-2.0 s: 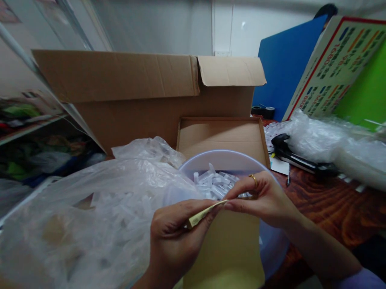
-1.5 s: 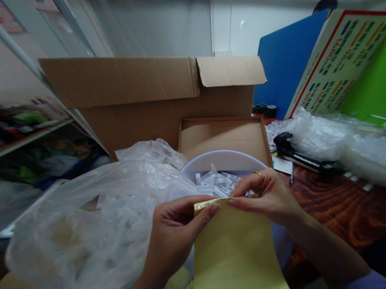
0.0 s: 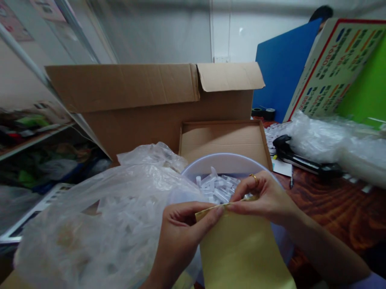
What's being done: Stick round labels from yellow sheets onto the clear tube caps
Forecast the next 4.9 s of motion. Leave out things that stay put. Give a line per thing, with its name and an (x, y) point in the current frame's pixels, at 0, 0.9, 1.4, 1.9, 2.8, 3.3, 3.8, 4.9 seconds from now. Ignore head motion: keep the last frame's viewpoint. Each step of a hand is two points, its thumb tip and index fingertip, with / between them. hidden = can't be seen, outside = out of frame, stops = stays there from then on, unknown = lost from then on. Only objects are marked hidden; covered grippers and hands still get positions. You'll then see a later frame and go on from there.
yellow label sheet: (240, 251) (226, 226) (200, 183) (206, 178) (210, 178) stops
left hand: (223, 211)/(222, 211) (198, 193)/(196, 189) (188, 173)/(184, 167) (186, 186)/(191, 183) (199, 181)/(198, 171) stops
right hand: (228, 214)/(232, 208) (240, 162)/(231, 166) (246, 201)/(243, 200) (251, 210)/(245, 205) (247, 210)/(235, 214) (240, 208)/(244, 203) (238, 197)/(241, 193) (246, 212)/(241, 199)

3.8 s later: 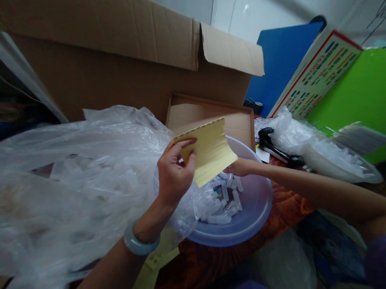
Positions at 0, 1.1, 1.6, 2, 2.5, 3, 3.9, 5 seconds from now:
yellow label sheet: (209, 151) (209, 152) (210, 152) (207, 147) (221, 144) (222, 152) (222, 176) (226, 158)
bunch of clear capped tubes: hidden hidden hidden (219, 192) (193, 162) (182, 160) (209, 171) (205, 172)
left hand: (196, 152)/(196, 141) (195, 152)/(196, 142) (196, 151)/(196, 142) (201, 151)/(194, 139) (222, 170)/(205, 147) (207, 156)/(203, 157) (202, 172)/(213, 163) (204, 168)/(212, 160)
right hand: (223, 175)/(225, 172) (229, 188)/(225, 177) (225, 186)/(230, 186) (223, 202)/(226, 200) (196, 176)/(188, 155) (200, 177)/(195, 175) (215, 150)/(214, 149) (223, 156)/(221, 158)

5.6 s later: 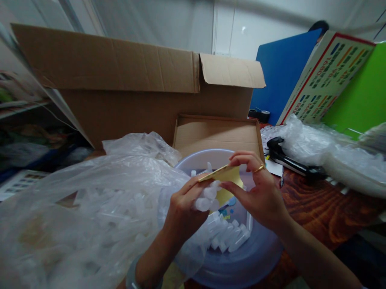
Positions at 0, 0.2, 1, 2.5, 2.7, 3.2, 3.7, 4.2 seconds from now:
yellow label sheet: (227, 184) (230, 194) (226, 206) (229, 206) stops
left hand: (208, 193)/(216, 184) (210, 194)/(218, 183) (215, 194)/(218, 194) (217, 193)/(220, 194) (215, 192)/(217, 195) (217, 193)/(219, 192) stops
right hand: (224, 181)/(232, 170) (228, 173)/(225, 170) (221, 186)/(218, 188) (227, 173)/(223, 178) (221, 193)/(222, 196) (218, 194)/(216, 196) (225, 173)/(224, 174) (224, 172)/(222, 175)

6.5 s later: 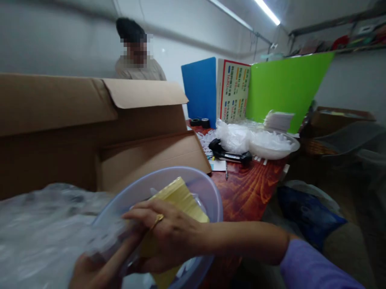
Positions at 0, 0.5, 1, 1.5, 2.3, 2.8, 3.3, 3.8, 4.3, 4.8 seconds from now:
yellow label sheet: (175, 221) (178, 249) outside outside outside outside outside (101, 237) outside outside
bunch of clear capped tubes: (109, 239) (125, 257) hidden outside hidden hidden outside outside hidden hidden
left hand: (154, 233)/(161, 221) (157, 249)/(154, 237) outside outside outside unknown
right hand: (122, 278)/(121, 221) (143, 285)/(132, 239) (99, 276)/(123, 202) outside unknown

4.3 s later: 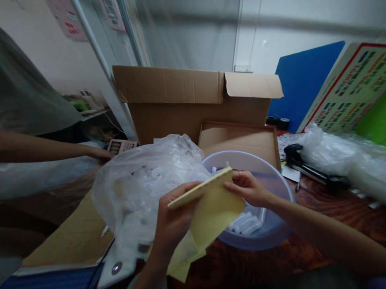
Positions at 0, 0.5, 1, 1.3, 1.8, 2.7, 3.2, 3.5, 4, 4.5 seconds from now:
yellow label sheet: (214, 209) (211, 234) (224, 251) (237, 261) (217, 244) (203, 248) (213, 256) (215, 258) (218, 258) (221, 273)
single clear capped tube: hidden hidden (235, 175) (214, 205) (187, 211) (173, 215) (188, 214) (190, 215) (193, 215) (201, 233)
left hand: (201, 191)/(194, 182) (201, 213)/(203, 216) (214, 228)/(215, 234) (223, 231)/(219, 248) (203, 223)/(210, 231) (190, 225)/(201, 226) (191, 240)/(203, 238) (192, 244)/(203, 243) (195, 245)/(207, 245) (209, 257)/(220, 243)
right hand: (225, 179)/(218, 180) (230, 201)/(229, 195) (225, 187)/(227, 187) (214, 215)/(206, 208) (211, 207)/(211, 211) (198, 209)/(199, 212) (192, 207)/(199, 207) (186, 208)/(196, 210) (186, 211)/(196, 210) (198, 269)/(189, 253)

